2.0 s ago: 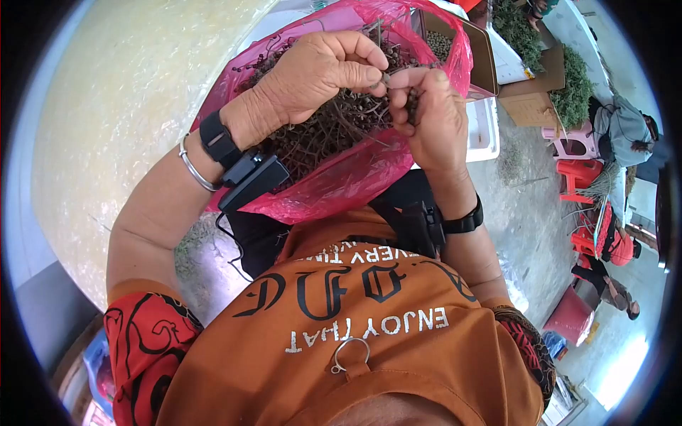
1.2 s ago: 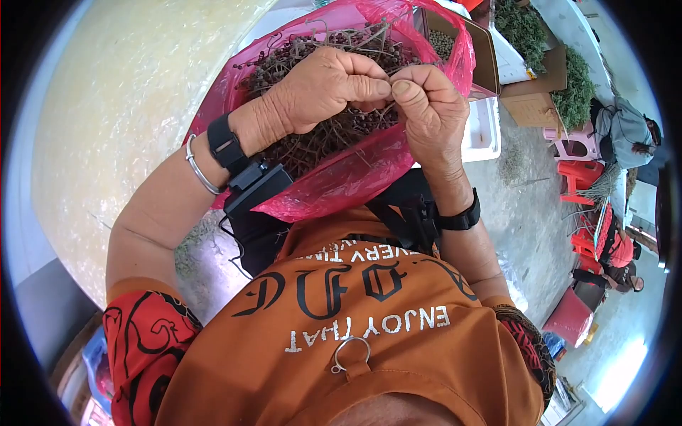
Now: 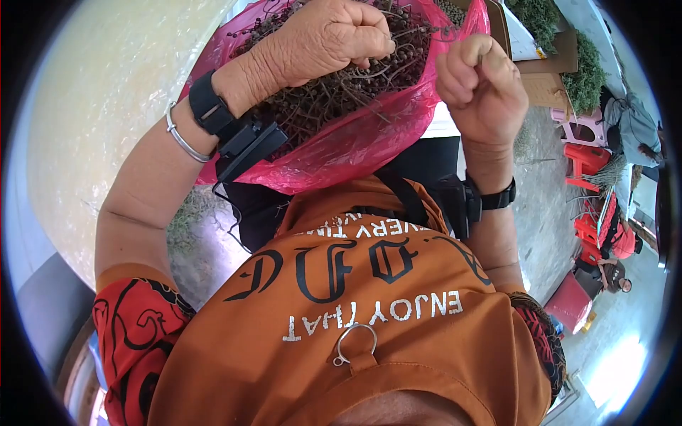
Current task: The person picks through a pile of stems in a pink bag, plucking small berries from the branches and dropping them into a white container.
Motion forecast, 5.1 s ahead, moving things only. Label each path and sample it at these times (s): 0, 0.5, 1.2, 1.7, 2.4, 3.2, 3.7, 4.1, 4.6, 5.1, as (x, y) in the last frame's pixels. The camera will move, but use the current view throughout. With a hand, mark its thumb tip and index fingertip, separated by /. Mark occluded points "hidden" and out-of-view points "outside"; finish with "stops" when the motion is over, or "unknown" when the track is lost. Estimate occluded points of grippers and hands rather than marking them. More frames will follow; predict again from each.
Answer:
bunch of dried berry stems: (388, 43) (364, 70) (378, 57) (372, 82) hidden hidden outside outside (329, 69) (369, 44)
left hand: (396, 43)/(386, 53) (395, 37)/(386, 51) (386, 59)/(384, 63) (374, 83)/(368, 73) (376, 98)/(363, 90) (396, 100)/(377, 95) outside (395, 11)/(387, 0) (328, 55)/(320, 46) (375, 35)/(364, 26)
right hand: (479, 68)/(480, 67) (380, 119)/(391, 109) (447, 80)/(440, 85) (369, 87)/(380, 97) (379, 99)/(384, 98) (455, 101)/(457, 120) (515, 6)/(513, 0) (484, 23)/(480, 14) (517, 38)/(514, 30) (368, 63)/(371, 53)

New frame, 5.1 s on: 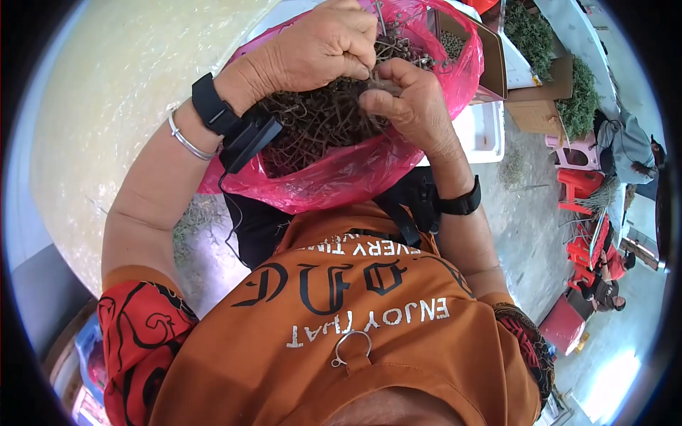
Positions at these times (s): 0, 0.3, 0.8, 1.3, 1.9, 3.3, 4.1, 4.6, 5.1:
bunch of dried berry stems: (373, 79) (385, 83) (378, 94) (386, 99) (378, 79) (366, 110) (371, 99) (367, 107) (367, 108)
left hand: (379, 71)/(369, 64) (369, 84)/(366, 74) (385, 121)/(382, 97) (397, 118)/(394, 103) (388, 88)/(377, 85) (375, 133)/(366, 120) (377, 107)/(378, 95) (379, 118)/(372, 109) (373, 121)/(364, 107)
right hand: (371, 96)/(373, 87) (385, 95)/(391, 88) (407, 82)/(405, 81) (423, 90)/(427, 96) (439, 94)/(435, 110) (439, 102)/(421, 117) (391, 98)/(393, 96) (390, 106)/(402, 111) (406, 90)/(403, 116)

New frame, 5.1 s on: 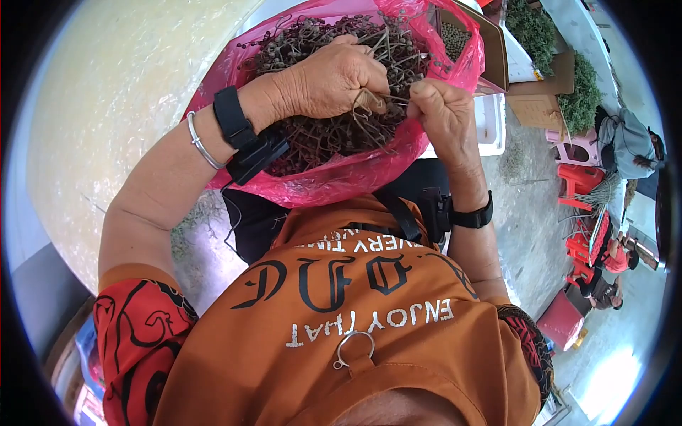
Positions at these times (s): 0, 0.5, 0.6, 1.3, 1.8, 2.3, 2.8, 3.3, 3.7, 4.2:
bunch of dried berry stems: (373, 101) (360, 74) (375, 78) (370, 102) (377, 110) (374, 99) (362, 112) (375, 105) (374, 121) (365, 121)
left hand: (379, 114)/(370, 100) (379, 80)/(369, 82) (391, 82)/(382, 83) (382, 107)/(365, 97) (392, 116)/(380, 101) (384, 102)/(374, 95) (367, 103)/(361, 99) (384, 106)/(374, 99) (379, 116)/(370, 114) (376, 116)/(367, 110)
right hand: (414, 83)/(410, 109) (454, 134)/(449, 155) (483, 122)/(474, 140) (376, 100)/(385, 114) (448, 110)/(442, 133) (419, 83)/(415, 93) (374, 107)/(385, 109) (414, 84)/(406, 99) (478, 82)/(476, 86) (422, 75)/(420, 78)

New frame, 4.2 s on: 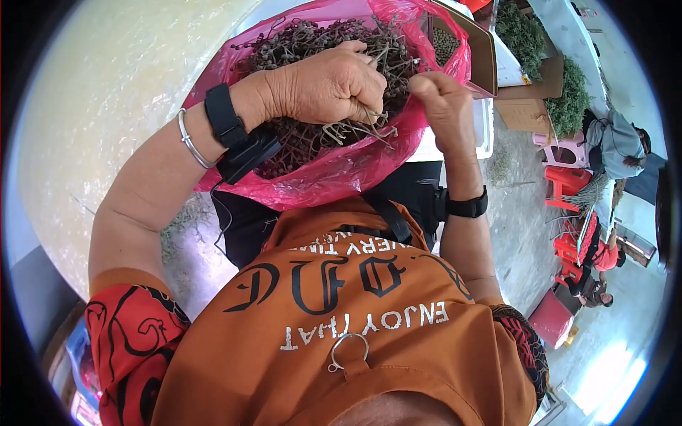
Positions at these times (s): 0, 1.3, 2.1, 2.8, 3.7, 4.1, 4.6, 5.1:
bunch of dried berry stems: (360, 126) (363, 111) (355, 106) (358, 99) (356, 79) (344, 85) (363, 106) (359, 129)
left hand: (371, 121)/(363, 115) (375, 109)/(348, 94) (386, 95)/(360, 80) (379, 84)/(351, 78) (389, 53)/(370, 69) (382, 66)/(362, 78) (396, 102)/(369, 105) (376, 131)/(353, 119)
right hand: (416, 81)/(414, 83) (380, 108)/(380, 121) (431, 117)/(424, 118) (387, 89)/(383, 101) (406, 81)/(399, 91) (359, 73)/(361, 76) (402, 102)/(407, 114) (388, 136)/(398, 144)

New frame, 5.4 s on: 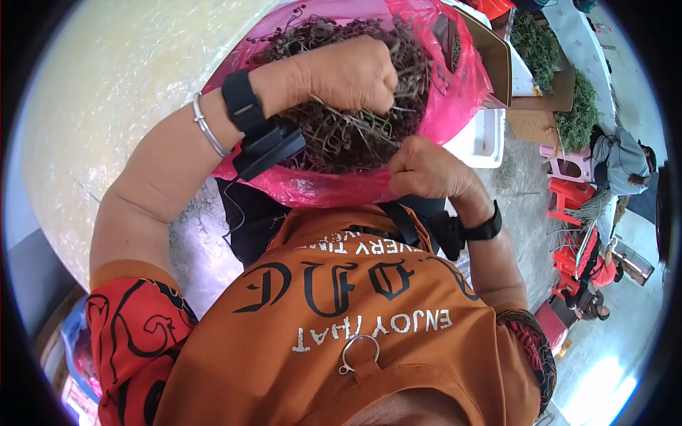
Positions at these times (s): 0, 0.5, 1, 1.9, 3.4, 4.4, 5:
bunch of dried berry stems: (362, 115) (373, 98) (378, 129) (380, 115) (390, 94) stops
left hand: (386, 107)/(368, 102) (408, 80)/(397, 92) (384, 118)/(370, 115) (376, 116)/(361, 104) (422, 79)/(420, 87) (419, 66)/(413, 73) (421, 82)/(431, 72)
right hand: (398, 180)/(410, 185) (408, 108)/(408, 116) (389, 130)/(396, 135) (422, 82)/(413, 91) (488, 102)/(473, 99) (479, 106)/(476, 116) (405, 96)/(400, 107)

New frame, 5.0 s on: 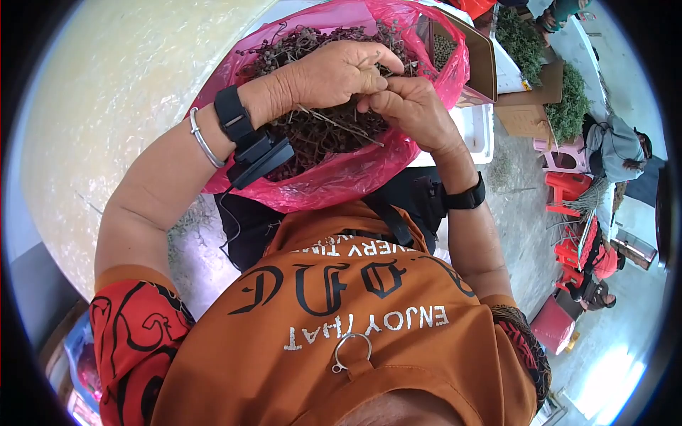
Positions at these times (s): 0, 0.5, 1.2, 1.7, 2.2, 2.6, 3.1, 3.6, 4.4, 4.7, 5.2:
bunch of dried berry stems: (357, 96) (354, 112) (360, 94) (332, 64) (336, 59) (342, 91) (363, 95) (365, 96) (378, 84) (383, 90) (356, 140)
left hand: (388, 81)/(400, 70) (371, 96)/(375, 89) (387, 83)/(389, 74) (366, 39)/(357, 35) (386, 12)/(377, 6) (391, 67)/(385, 67) (382, 96)/(378, 94) (377, 89)/(379, 90) (388, 92)/(382, 89) (388, 94)/(379, 89) (389, 103)/(382, 99)
right hand: (374, 96)/(372, 108) (393, 148)/(403, 160) (384, 91)/(389, 100) (480, 126)/(471, 134) (448, 92)/(433, 96) (396, 94)/(390, 95) (386, 98)/(391, 93) (386, 97)/(397, 93) (400, 86)/(387, 86) (394, 86)/(388, 85) (402, 111)/(398, 124)

